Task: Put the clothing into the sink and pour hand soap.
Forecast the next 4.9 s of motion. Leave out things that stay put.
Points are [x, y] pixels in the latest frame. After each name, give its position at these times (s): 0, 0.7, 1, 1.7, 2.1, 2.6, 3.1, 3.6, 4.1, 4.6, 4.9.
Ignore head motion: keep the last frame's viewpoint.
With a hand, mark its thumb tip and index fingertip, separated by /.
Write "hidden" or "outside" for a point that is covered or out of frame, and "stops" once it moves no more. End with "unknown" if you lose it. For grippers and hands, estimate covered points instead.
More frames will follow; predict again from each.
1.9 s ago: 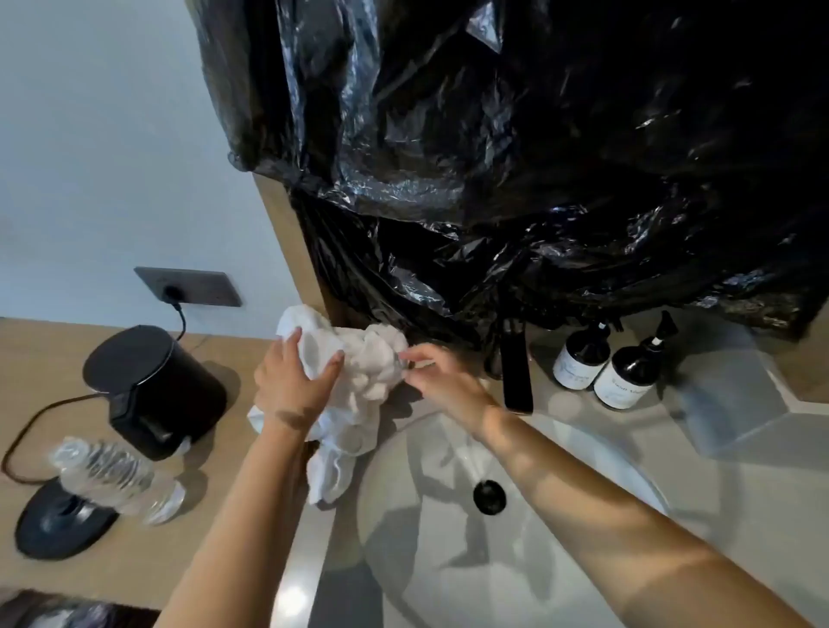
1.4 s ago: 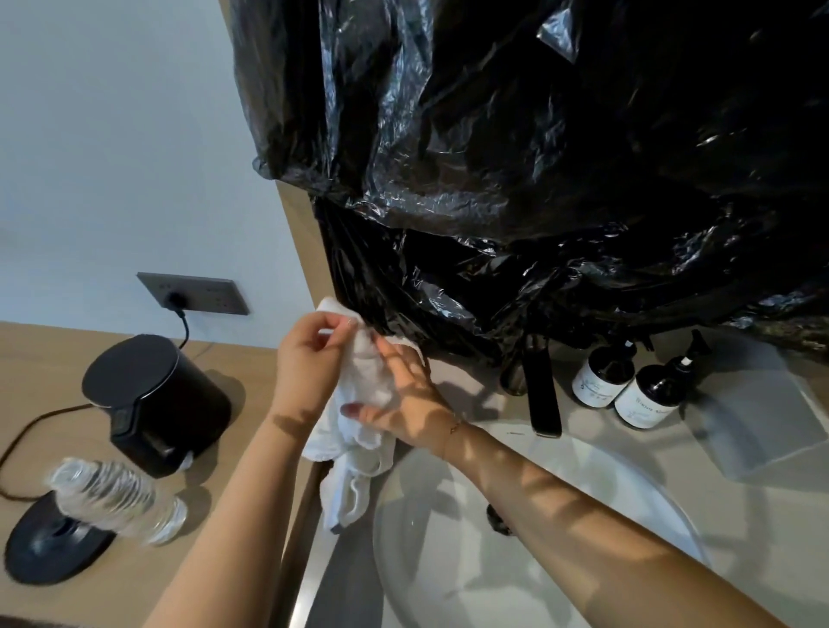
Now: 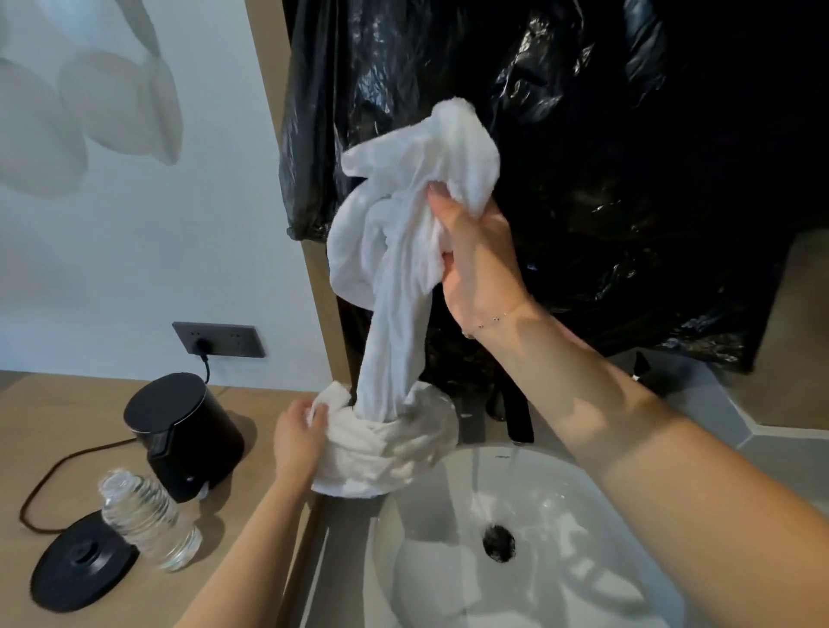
white cloth: [408, 227] [528, 226] [562, 352] [496, 545] [507, 572] [502, 576] [487, 581] stops
off-white cloth: [385, 447] [391, 424] [390, 422] [381, 426] stops
dark pump soap bottle with white label: [617, 410] [617, 410] [617, 410] [617, 410] [617, 410] [616, 414] [619, 563] [582, 589] [576, 578] [579, 571] [607, 523]
left hand: [320, 402]/[317, 399] [385, 407]/[367, 370] [405, 460]/[375, 399] [465, 501]/[461, 473] [481, 503]/[480, 482] [481, 522]/[482, 503] [507, 482]/[521, 467] [492, 495]/[502, 490] [489, 500]/[490, 502] [474, 489]/[476, 477] [496, 515]/[499, 495]
right hand: [428, 196]/[426, 184] [589, 135]/[576, 123] [604, 313]/[591, 285] [526, 528]/[524, 498] [604, 458]/[621, 434] [593, 422]/[627, 405] [607, 579]/[595, 531] [563, 596]/[556, 568] [554, 585]/[558, 576] [570, 593]/[557, 537] [595, 543]/[604, 498]

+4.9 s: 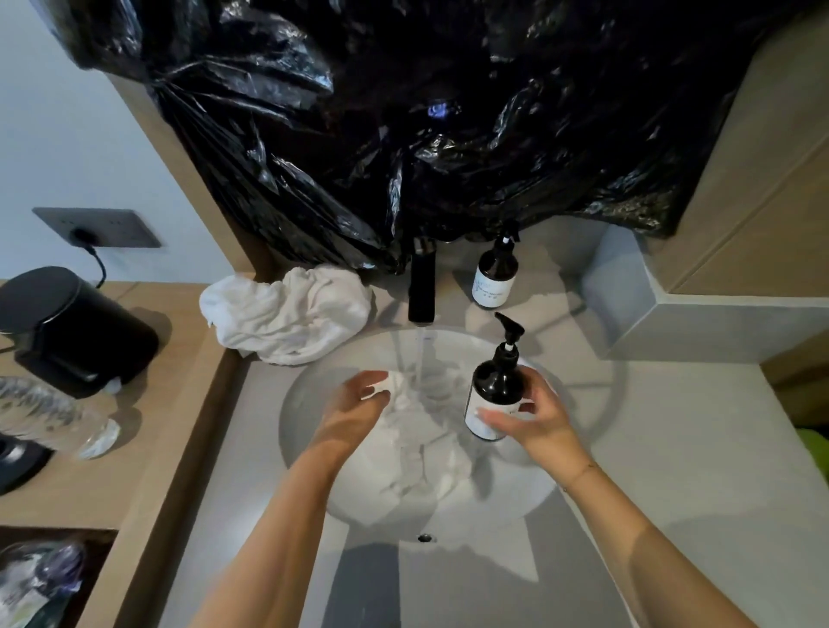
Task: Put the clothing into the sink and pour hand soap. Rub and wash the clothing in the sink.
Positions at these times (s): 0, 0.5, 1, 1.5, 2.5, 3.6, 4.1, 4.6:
white cloth: [418, 447] [418, 447] [434, 439] [421, 452] [434, 404] [434, 462] [434, 428] [452, 408]
dark pump soap bottle with white label: [495, 395] [535, 297] [530, 279] stops
left hand: [388, 394]/[394, 376] [406, 388]/[411, 375] [393, 401]/[398, 387] [424, 416]/[412, 395] [400, 372]/[381, 369] [428, 410]/[418, 407] [428, 402]/[419, 403] [424, 380]/[392, 390]
right hand: [477, 414]/[495, 373] [515, 309]/[543, 289] [508, 322]/[547, 305] [413, 428]/[438, 410] [424, 379]/[433, 355] [434, 400]/[452, 389] [447, 349]/[449, 369] [471, 342]/[480, 363]

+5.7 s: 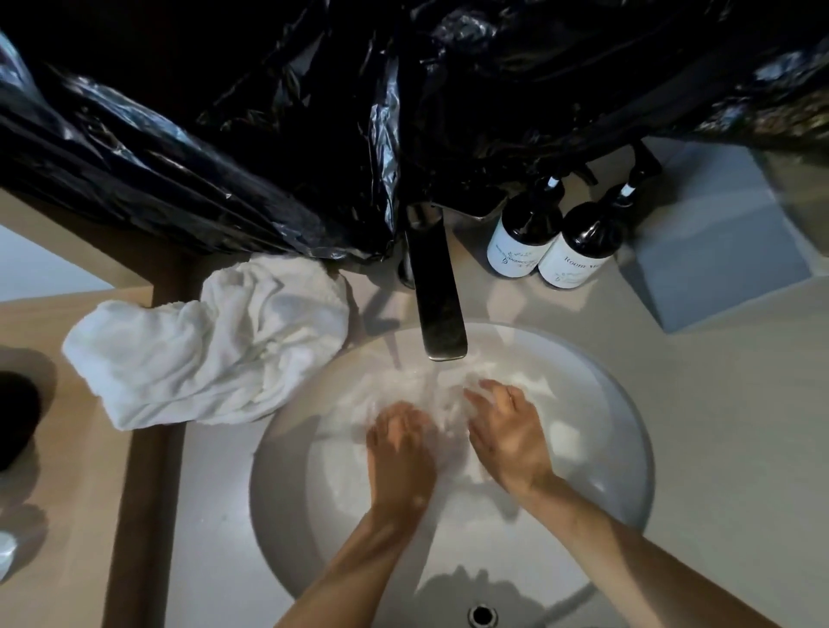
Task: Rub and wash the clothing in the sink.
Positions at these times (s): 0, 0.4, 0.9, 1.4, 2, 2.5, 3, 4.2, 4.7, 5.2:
white cloth: [447, 434] [440, 432] [523, 471] [495, 462] [442, 437] [446, 429] [455, 445] [450, 454] [454, 463] [454, 452]
left hand: [428, 447]/[425, 427] [450, 451]/[444, 448] [494, 370]/[470, 408] [465, 407]/[448, 426] [429, 425]/[430, 440] [418, 391]/[422, 414] [419, 416]/[418, 416] [398, 428]/[389, 441] [454, 495]/[431, 427] [450, 489]/[439, 461]
right hand: [466, 426]/[466, 400] [477, 420]/[479, 418] [597, 319]/[587, 339] [544, 385]/[562, 390] [443, 427]/[451, 433] [475, 387]/[467, 405] [497, 422]/[492, 412] [507, 394]/[523, 398] [459, 467]/[472, 395] [478, 444]/[471, 450]

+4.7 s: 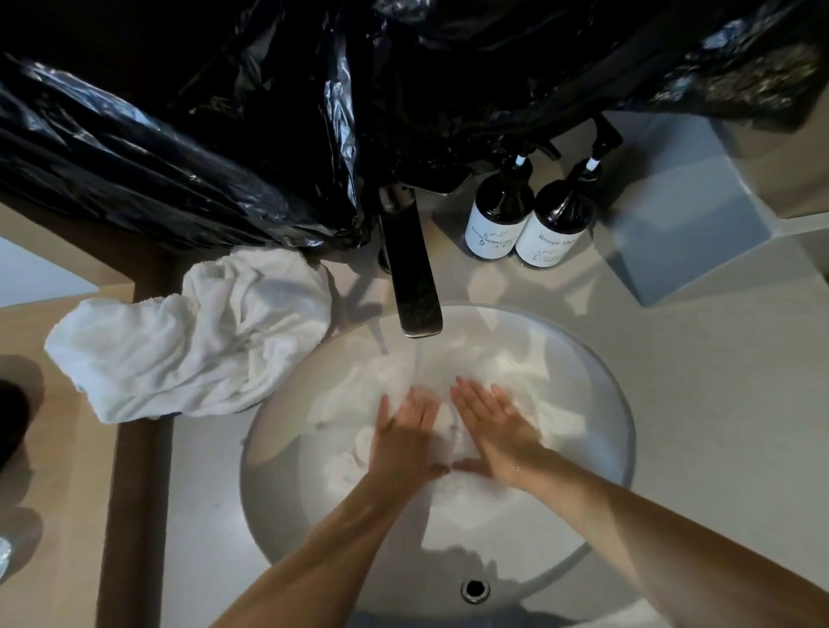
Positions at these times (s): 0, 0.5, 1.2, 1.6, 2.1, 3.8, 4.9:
white cloth: [444, 447] [445, 437] [484, 431] [426, 443] [414, 415] [431, 441] [439, 423]
left hand: [446, 478]/[421, 413] [442, 472]/[431, 446] [454, 392]/[474, 396] [389, 412]/[371, 420] [399, 405]/[393, 407] [418, 392]/[391, 392] [430, 403]/[426, 402]
right hand: [449, 450]/[458, 378] [468, 427]/[461, 433] [546, 424]/[532, 410] [472, 437]/[467, 428] [418, 401]/[425, 394] [430, 382]/[435, 388] [426, 418]/[425, 406]

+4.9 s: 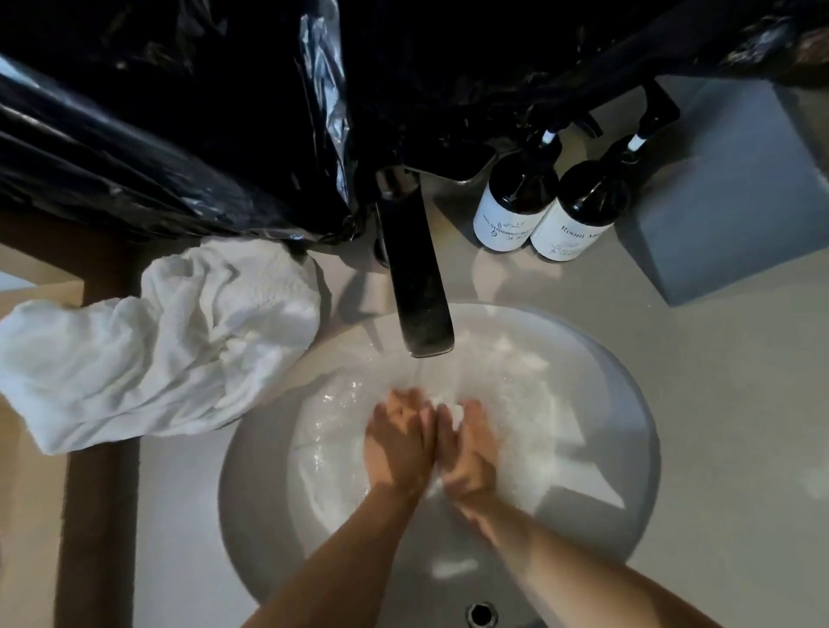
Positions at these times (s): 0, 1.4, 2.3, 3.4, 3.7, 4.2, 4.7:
white cloth: [440, 427] [483, 595] [458, 443] [525, 393] [469, 395] [443, 437] [440, 425]
left hand: [431, 407]/[426, 403] [443, 462]/[417, 392] [446, 461]/[423, 388] [466, 458]/[450, 426] [425, 415]/[397, 376] [428, 456]/[409, 436] [383, 407]/[385, 393]
right hand: [427, 422]/[425, 408] [560, 448]/[555, 430] [510, 435]/[519, 376] [622, 432]/[591, 350] [549, 415]/[563, 392] [457, 425]/[462, 413] [461, 397]/[464, 425]

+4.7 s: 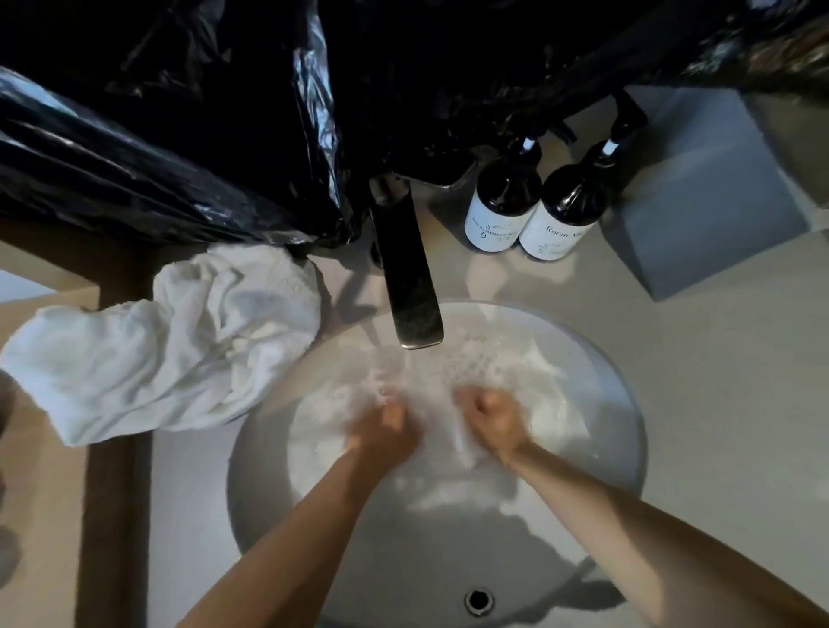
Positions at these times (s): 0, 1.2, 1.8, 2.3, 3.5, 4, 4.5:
white cloth: [438, 421] [428, 444] [437, 450] [426, 439] [435, 438] [424, 439] [423, 419]
left hand: [382, 405]/[385, 392] [425, 449]/[427, 430] [422, 403]/[413, 415] [394, 399]/[360, 401] [436, 444]/[415, 431] [417, 417]/[411, 410] [403, 384]/[405, 402]
right hand: [458, 394]/[461, 420] [484, 390]/[408, 397] [453, 387]/[414, 411] [456, 391]/[448, 415] [458, 413]/[461, 420] [435, 414]/[441, 389] [434, 379]/[437, 385]

